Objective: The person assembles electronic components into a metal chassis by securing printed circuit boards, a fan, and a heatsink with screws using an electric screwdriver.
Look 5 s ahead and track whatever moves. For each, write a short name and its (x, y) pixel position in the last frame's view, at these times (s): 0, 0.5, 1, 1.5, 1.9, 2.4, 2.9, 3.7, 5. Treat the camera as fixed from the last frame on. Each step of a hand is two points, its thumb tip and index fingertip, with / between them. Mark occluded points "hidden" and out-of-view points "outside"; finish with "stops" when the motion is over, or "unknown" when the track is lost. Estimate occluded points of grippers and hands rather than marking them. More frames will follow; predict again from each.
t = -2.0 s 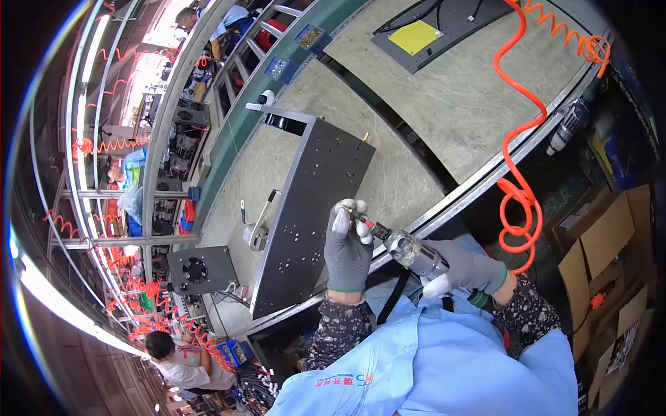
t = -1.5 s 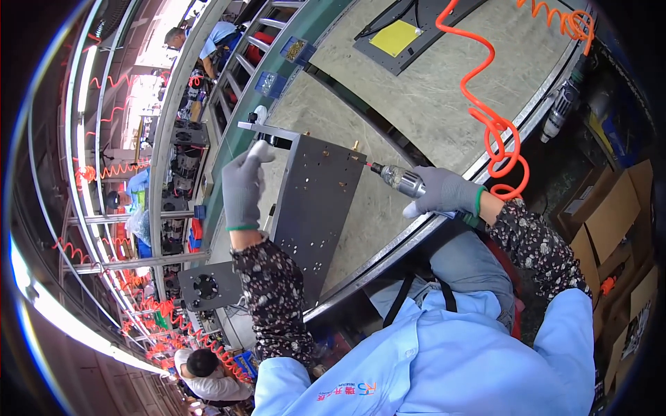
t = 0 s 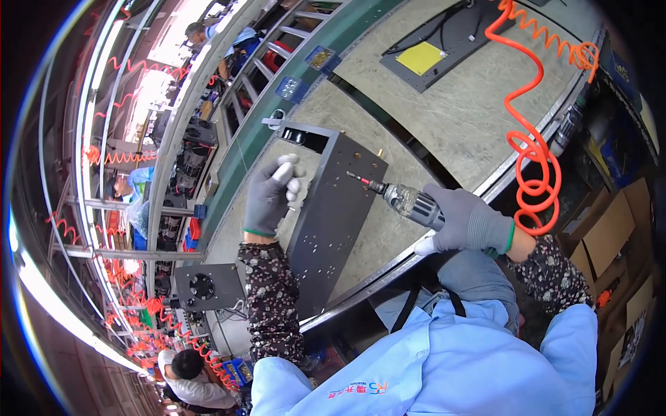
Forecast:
electric screwdriver: (414, 205) (402, 211) (389, 217) (412, 207) (412, 207) (417, 200) (432, 189) (438, 167) (435, 195)
gray metal chassis with fan and circuit boards: (331, 213) (331, 213) (331, 213) (331, 213) (331, 213) (331, 213) (331, 213) (332, 199) (334, 199)
small brass screw: hidden hidden (326, 196) (354, 177) (353, 179) (360, 176) (379, 162) (379, 144) (383, 177)
left hand: (283, 163)/(294, 158) (293, 163)/(308, 158) (316, 187)/(320, 185) (311, 165)/(313, 152) (321, 166)/(325, 157) (328, 161)/(328, 154) (331, 160)/(333, 150) (338, 157)/(337, 150) (344, 156)/(339, 149)

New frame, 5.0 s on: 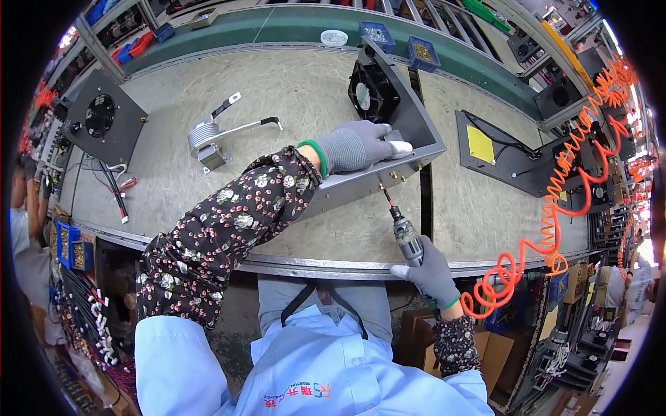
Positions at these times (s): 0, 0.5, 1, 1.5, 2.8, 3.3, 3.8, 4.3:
electric screwdriver: (408, 241) (408, 243) (404, 243) (407, 245) (425, 234) (421, 236) (402, 261) (410, 261)
gray metal chassis with fan and circuit boards: (369, 179) (369, 177) (369, 179) (371, 181) (372, 181) (362, 180) (346, 188) (386, 170)
left hand: (398, 149)/(382, 130) (397, 151)/(385, 126) (409, 150)/(386, 132) (413, 152)/(383, 134) (413, 152)/(384, 133) (392, 155)/(376, 120) (226, 237)/(220, 216) (307, 230)/(298, 204)
right hand: (391, 268)/(411, 248) (391, 270)/(411, 251) (398, 263)/(397, 252) (391, 272)/(411, 253) (406, 256)/(429, 246) (402, 260)/(423, 244) (391, 283)/(425, 246) (397, 288)/(430, 248)

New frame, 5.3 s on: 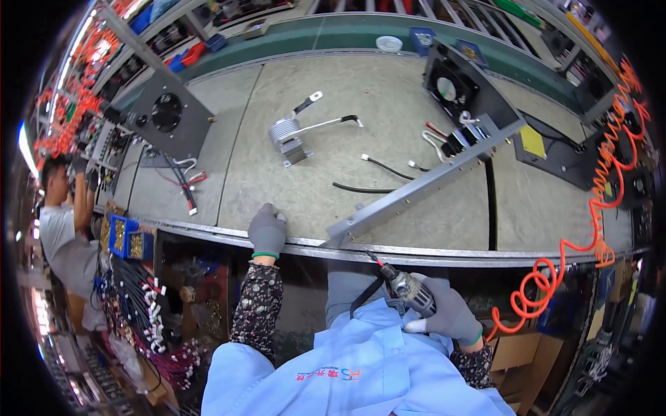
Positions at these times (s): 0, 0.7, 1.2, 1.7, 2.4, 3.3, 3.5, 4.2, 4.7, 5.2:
electric screwdriver: (410, 291) (408, 282) (389, 272) (394, 282) (460, 254) (472, 256) (474, 258) (472, 265) (478, 272) (482, 278)
silver coil inductor with leads: (288, 139) (288, 139) (288, 139) (288, 139) (301, 149) (310, 162) (312, 162) (319, 155) (334, 119) (407, 162)
small brass screw: hidden (297, 189) (327, 205) (350, 202) (456, 192) hidden hidden hidden hidden hidden
left hand: (277, 213)/(272, 213) (284, 187)/(296, 174) (314, 196)/(319, 184) (305, 212)/(329, 164) (300, 138)/(283, 130) (293, 183)/(317, 141) (296, 187)/(313, 145) (313, 183)/(318, 148) (323, 139)/(323, 128) (398, 162)/(408, 182)
right hand: (405, 331)/(413, 275) (396, 328)/(406, 274) (373, 320)/(391, 260) (402, 343)/(377, 290) (447, 287)/(455, 260) (456, 290)/(467, 262) (455, 290)/(468, 261) (452, 294)/(467, 271) (455, 299)/(473, 276) (454, 304)/(476, 274)

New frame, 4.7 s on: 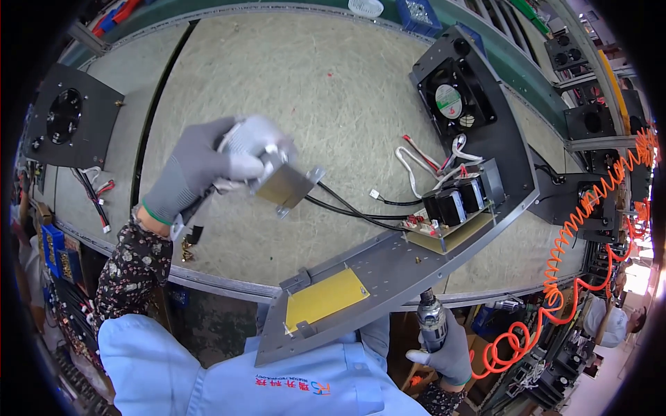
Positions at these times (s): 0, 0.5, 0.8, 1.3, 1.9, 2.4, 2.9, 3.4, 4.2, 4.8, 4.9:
electric screwdriver: (432, 324) (435, 333) (435, 334) (440, 331) (443, 327) (427, 307) (417, 318) (362, 335) (337, 342) (331, 340) (332, 341)
silver coil inductor with leads: (268, 166) (380, 226) (378, 239) (380, 246) (385, 251) (442, 287) (418, 336) stops
left hand: (252, 168)/(256, 131) (362, 203)/(369, 222) (357, 216)/(364, 228) (356, 216)/(357, 222) (334, 199)/(339, 205) (339, 200)/(348, 206) (188, 219)/(177, 205) (181, 201)/(174, 197) (173, 192)/(162, 192) (171, 209)/(176, 200) (170, 209)/(173, 199)
right hand: (404, 355)/(425, 321) (404, 361)/(429, 322) (407, 361)/(429, 322) (408, 360)/(433, 324) (411, 354)/(439, 315) (410, 341)/(437, 307) (401, 350)/(421, 314) (357, 361)/(368, 331) (338, 369)/(346, 337) (333, 368)/(340, 333) (334, 369)/(340, 334)

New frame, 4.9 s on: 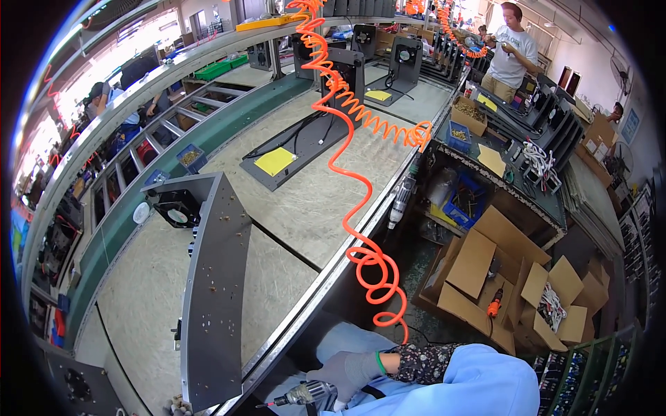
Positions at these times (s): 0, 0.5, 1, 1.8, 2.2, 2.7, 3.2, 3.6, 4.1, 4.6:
electric screwdriver: (310, 392) (304, 388) (302, 388) (302, 396) (308, 398) (314, 401) (328, 345) (300, 348) (294, 351) (292, 356)
small brass screw: hidden hidden hidden hidden hidden hidden (264, 337) (240, 333) (232, 337) (228, 346)
left hand: (173, 406)/(170, 400) outside/(186, 410) (207, 411)/(209, 404) (238, 408)/(229, 398) (249, 408)/(233, 399) (245, 414)/(243, 399) (122, 394)/(133, 382) (163, 284)/(181, 291) unknown
right hand: (341, 408)/(316, 382) (333, 407)/(313, 380) (331, 409)/(311, 380) (330, 412)/(309, 386) (337, 413)/(312, 387) (344, 415)/(315, 390) (344, 375)/(332, 346) (318, 377)/(312, 346) (314, 377)/(311, 349) (313, 380)/(307, 351)

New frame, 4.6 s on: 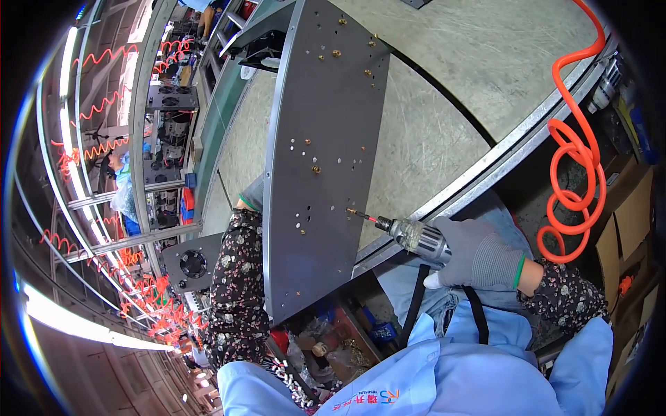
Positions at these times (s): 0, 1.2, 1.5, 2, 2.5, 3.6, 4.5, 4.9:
electric screwdriver: (421, 240) (418, 232) (417, 232) (422, 231) (411, 239) (388, 239) (441, 188) (438, 185)
silver coil inductor with leads: (265, 227) (265, 227) (265, 227) (265, 227) (265, 227) hidden (290, 170) (293, 168)
small brass screw: (351, 211) (350, 212) (350, 212) (348, 210) (324, 226) stops
small brass screw: hidden hidden hidden hidden hidden (280, 213) (366, 162) (365, 165)
right hand: (430, 283)/(442, 235) (436, 273)/(446, 227) (433, 272)/(445, 226) (433, 278)/(442, 220) (410, 304)/(432, 234) (392, 302)/(408, 219) (449, 237)/(464, 185) (449, 231)/(460, 177)

